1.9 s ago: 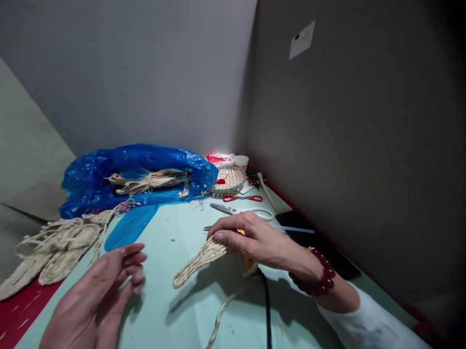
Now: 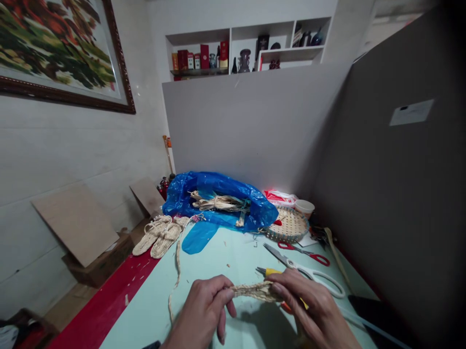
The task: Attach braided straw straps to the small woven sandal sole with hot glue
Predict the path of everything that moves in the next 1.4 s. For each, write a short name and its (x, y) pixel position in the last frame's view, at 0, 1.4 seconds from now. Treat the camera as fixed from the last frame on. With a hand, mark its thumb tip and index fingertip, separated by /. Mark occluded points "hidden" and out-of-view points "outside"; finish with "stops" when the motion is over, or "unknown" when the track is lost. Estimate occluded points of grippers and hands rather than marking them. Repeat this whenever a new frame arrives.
long braided straw rope: (173, 296) outside
left hand: (233, 287)/(234, 311) (190, 279)/(187, 280)

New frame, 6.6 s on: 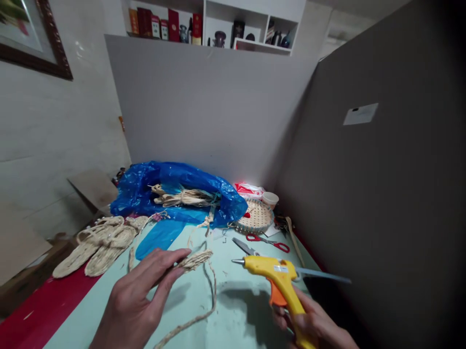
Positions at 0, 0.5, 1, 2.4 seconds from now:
small woven straw sandal sole: (191, 261) (203, 301) (208, 311) (212, 319)
yellow hot glue gun: (277, 276) (278, 284) (280, 292) (273, 290)
long braided straw rope: (213, 296) (224, 273) (231, 269) (232, 275)
left hand: (182, 271)/(188, 256) (192, 294)/(200, 284) (204, 306)/(217, 297) (203, 307)/(214, 291)

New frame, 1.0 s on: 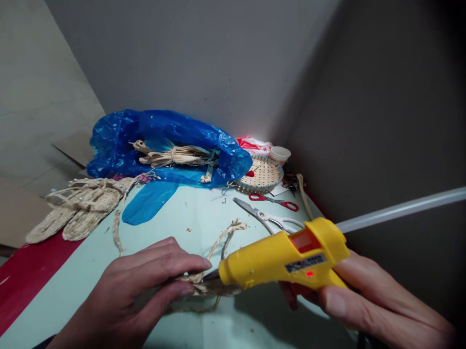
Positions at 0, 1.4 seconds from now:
right hand: (319, 287)/(295, 290) (303, 281)/(289, 290)

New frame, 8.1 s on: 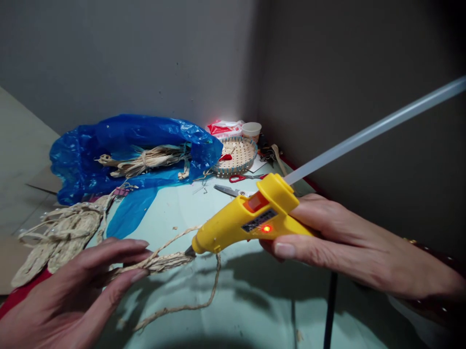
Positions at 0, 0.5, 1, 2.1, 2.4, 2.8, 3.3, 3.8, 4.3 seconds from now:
small woven straw sandal sole: hidden hidden (152, 255) (157, 247) (174, 260) (178, 260) (173, 253) (176, 255) (185, 259)
yellow hot glue gun: (251, 218) (252, 215) (250, 211) (238, 275) (219, 294) stops
long braided straw rope: hidden hidden (216, 267) (208, 250) (201, 238) (174, 311) (170, 313) (164, 322) (177, 319)
right hand: (262, 238)/(263, 251) (265, 235)/(266, 248) (260, 230)/(270, 251) (256, 257)/(268, 270) (213, 241)/(197, 230) (223, 245)/(199, 244) (216, 256)/(194, 236) (207, 252)/(192, 238) (209, 257)/(193, 244)

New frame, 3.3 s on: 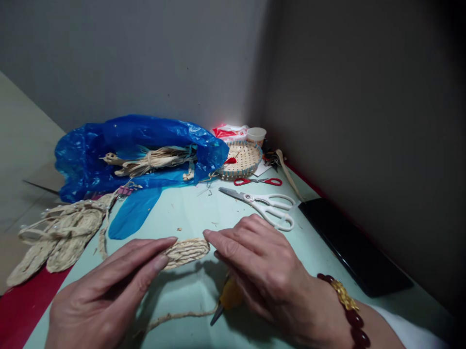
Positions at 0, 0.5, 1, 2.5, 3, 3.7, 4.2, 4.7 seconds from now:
small woven straw sandal sole: (182, 254) (185, 255) (195, 260) (202, 283) (201, 273) (198, 269) (202, 266) (198, 293)
long braided straw rope: (182, 315) (178, 324) (190, 322) (270, 237) (206, 323) (195, 324) (198, 322) (273, 234)
left hand: (163, 262)/(163, 247) (171, 252)/(176, 242) (184, 261)/(192, 243) (197, 277)/(206, 265) (184, 251)/(196, 238) (186, 254)/(191, 243) (195, 261)/(192, 253) (210, 264)/(204, 267)
right hand: (226, 258)/(204, 237) (219, 253)/(204, 238) (221, 258)/(204, 245) (211, 277)/(200, 281) (227, 238)/(210, 230) (219, 246)/(204, 235) (215, 254)/(201, 241) (211, 272)/(192, 237)

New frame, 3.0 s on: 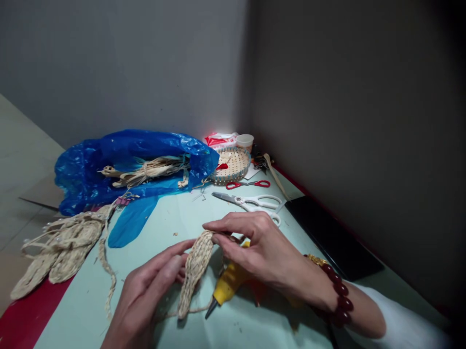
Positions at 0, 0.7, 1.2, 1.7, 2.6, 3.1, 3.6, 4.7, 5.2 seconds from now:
small woven straw sandal sole: (194, 269) (192, 265) (195, 263) (192, 287) (186, 292) (182, 296) (183, 298) (185, 286) (182, 288)
long braided straw rope: (198, 310) (189, 311) (191, 310) (255, 230) (217, 239) (211, 223) (182, 187) (230, 238) (215, 226)
left hand: (178, 250)/(191, 240) (180, 252)/(186, 244) (189, 259)/(186, 253) (201, 260)/(198, 265) unknown
right hand: (216, 236)/(201, 230) (209, 243)/(196, 235) (205, 250)/(194, 241) (202, 266)/(186, 237) (211, 264)/(212, 286) (214, 214)/(204, 211) (149, 150)/(140, 132) (226, 223)/(201, 211) (207, 211)/(207, 204)

